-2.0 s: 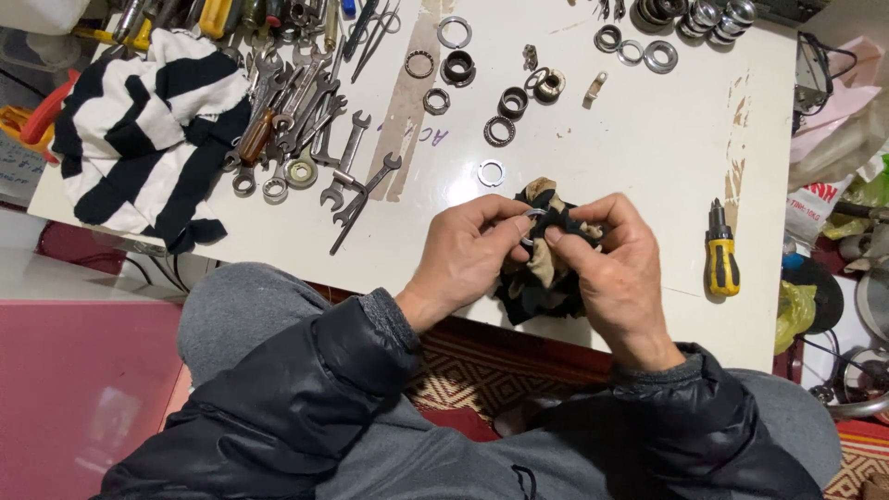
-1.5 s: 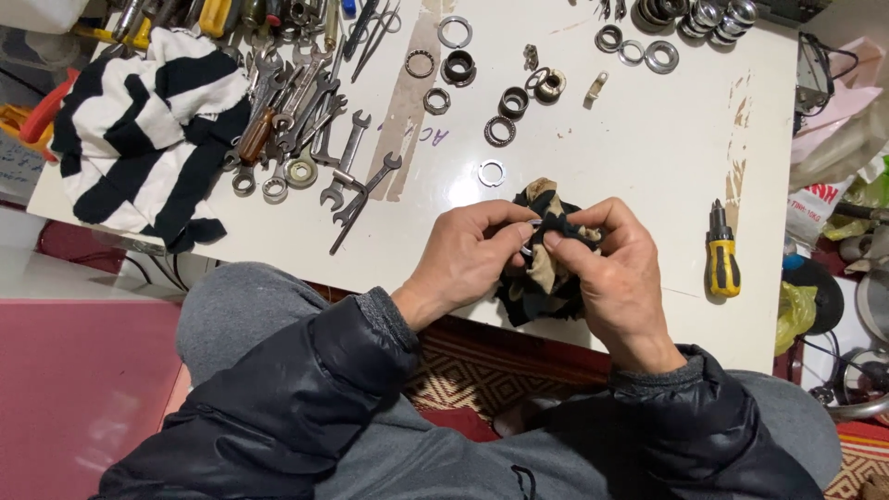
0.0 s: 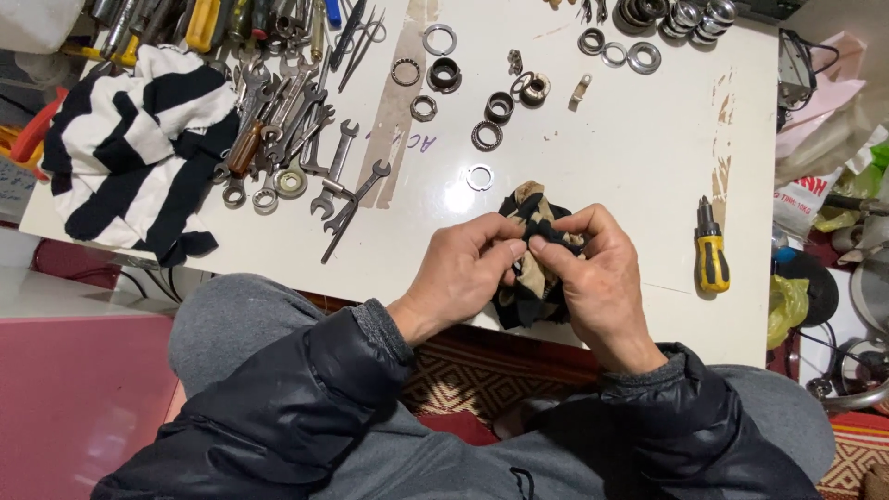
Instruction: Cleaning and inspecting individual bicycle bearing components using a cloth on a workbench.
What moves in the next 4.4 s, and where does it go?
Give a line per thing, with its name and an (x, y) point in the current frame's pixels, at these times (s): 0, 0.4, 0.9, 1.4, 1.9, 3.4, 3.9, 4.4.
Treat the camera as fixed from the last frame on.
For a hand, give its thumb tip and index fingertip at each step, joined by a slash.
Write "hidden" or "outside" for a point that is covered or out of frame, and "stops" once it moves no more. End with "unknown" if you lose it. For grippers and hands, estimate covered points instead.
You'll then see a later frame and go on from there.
black and tan cloth: (533, 261) (541, 260) (534, 261) (533, 259) (543, 258) (533, 255) (550, 261) (587, 259)
thin silver washer: hidden (516, 227) (518, 250) (511, 239) (504, 228) hidden (522, 253) (510, 200)
left hand: (517, 243)/(525, 238) (503, 217)/(510, 212) (510, 236)/(522, 228) (512, 239)/(523, 232) (495, 211)/(509, 204) (507, 240)/(509, 242) (521, 247)/(521, 241) (514, 195)/(502, 189)
right hand: (529, 244)/(547, 232) (556, 218)/(567, 202) (530, 246)/(543, 225) (531, 244)/(549, 227) (562, 220)/(569, 205) (529, 237)/(532, 224) (560, 210)/(562, 203) (606, 256)/(601, 240)

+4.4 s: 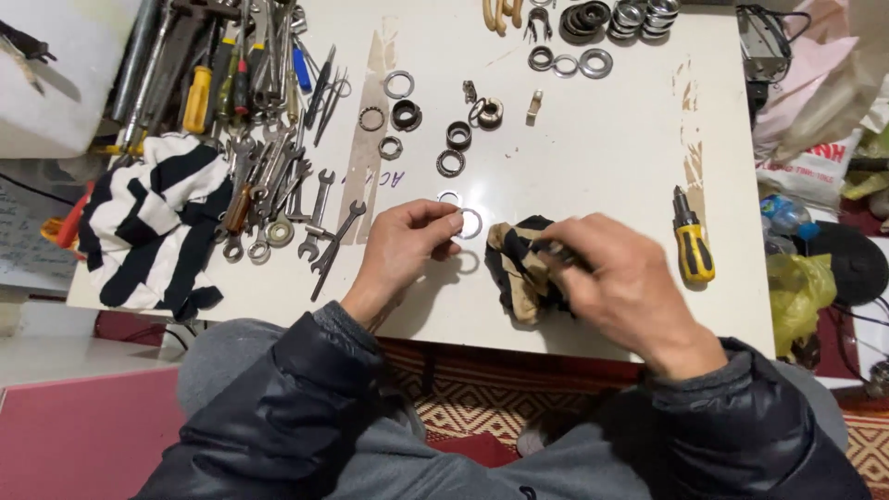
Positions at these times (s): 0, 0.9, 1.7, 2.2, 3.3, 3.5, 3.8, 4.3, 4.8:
black and tan cloth: (531, 267) (573, 250) (570, 247) stops
thin silver washer: (465, 222) (551, 73) (559, 73) (536, 71) (536, 77) stops
dark steel spacer ring: (540, 58) (540, 58) (540, 58) (540, 58) (540, 58) (540, 58) (520, 33) (528, 35) (534, 29)
left hand: (461, 218)/(456, 213) (546, 68)/(544, 68) (557, 68)/(550, 70) (530, 64)/(529, 65) (544, 40)/(543, 34) (500, 25)/(519, 10) (521, 54)/(512, 21) (534, 49)/(516, 27) (536, 45)/(523, 35)
right hand: (548, 260)/(539, 247) (543, 281)/(533, 269) (534, 298)/(521, 286) (536, 292)/(524, 289) (532, 290)/(521, 289) (531, 288)/(518, 284) (532, 293)/(519, 288) stops

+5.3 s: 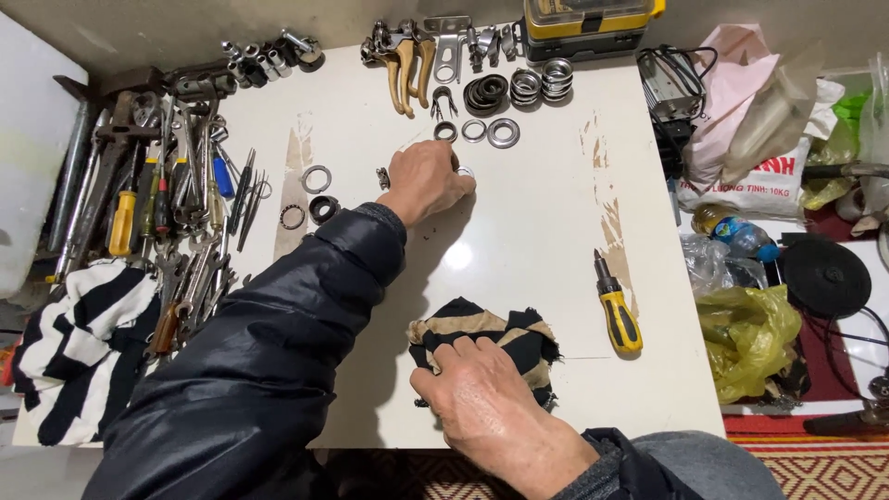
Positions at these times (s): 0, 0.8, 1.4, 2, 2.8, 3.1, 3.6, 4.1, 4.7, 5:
thin silver washer: (464, 176) (435, 156) (424, 133) (428, 139) stops
curved metal clamp strip: (451, 187) (451, 187) (451, 187) (434, 210) hidden hidden (385, 236) (391, 247) (397, 259) (397, 259)
brassy cup with clamp ring: hidden (405, 199) (405, 199) (402, 210) (399, 226) hidden hidden hidden (369, 278) (369, 278)
wide flat silver ring: (315, 179) (315, 179) (315, 179) (315, 179) (315, 179) (315, 179) (315, 179) (315, 179) (323, 190) (335, 222)
large black bearing cup: (324, 208) (324, 208) (324, 208) (324, 208) (324, 208) (324, 208) (324, 208) (324, 208) (329, 220) (334, 254)
left hand: (463, 183)/(447, 177) (437, 160)/(418, 156) (415, 140)/(412, 139) (438, 188)/(430, 182) (397, 230)/(400, 229) (426, 214)/(410, 164) (399, 248)/(394, 205) (412, 259)/(409, 236) (356, 223)/(336, 187) (361, 256)/(349, 217)
right hand: (448, 398)/(440, 394) (450, 401)/(441, 393) (453, 399)/(443, 392) (464, 398)/(446, 394) (460, 392)/(446, 388) (463, 391)/(448, 388) (464, 389)/(454, 385) (469, 389)/(454, 381) stops

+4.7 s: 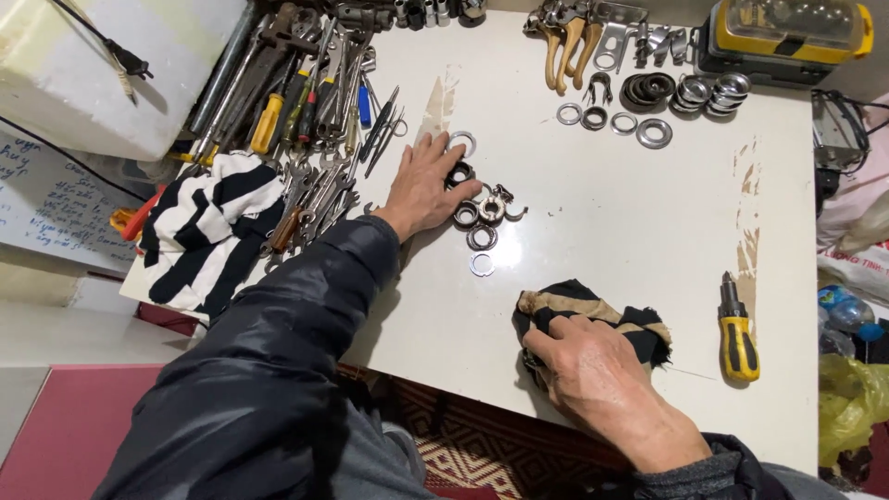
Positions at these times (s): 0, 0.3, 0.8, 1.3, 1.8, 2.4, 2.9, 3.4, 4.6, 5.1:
black and tan cloth: (592, 329) (591, 333) (558, 357) (568, 362) (566, 360) (576, 355) (551, 338) (531, 349) (527, 356) (546, 361)
notched silver lock ring: (482, 262) (482, 262) (482, 262) (478, 282) (475, 301) (502, 303) (511, 306) hidden hidden (526, 322)
wide flat silver ring: (461, 144) (472, 175) (467, 202) stops
large black bearing cup: (460, 174) (465, 204) (456, 230) stops
left hand: (477, 183)/(463, 146) (478, 215)/(472, 176) (445, 277)/(448, 258) (480, 313)/(476, 308) (468, 298)/(467, 299) (491, 315)/(495, 290) (499, 327)/(506, 293) (518, 350)/(528, 332) (502, 308)/(509, 303) (504, 317)/(514, 314)
right hand: (556, 360)/(543, 351) (560, 362)/(548, 350) (548, 374)/(552, 330) (576, 303)/(585, 290) (559, 343)/(606, 311) (600, 341)/(611, 338) (593, 308)/(579, 304) (532, 344)/(526, 324) (511, 341)/(510, 325) (580, 298)/(574, 319)

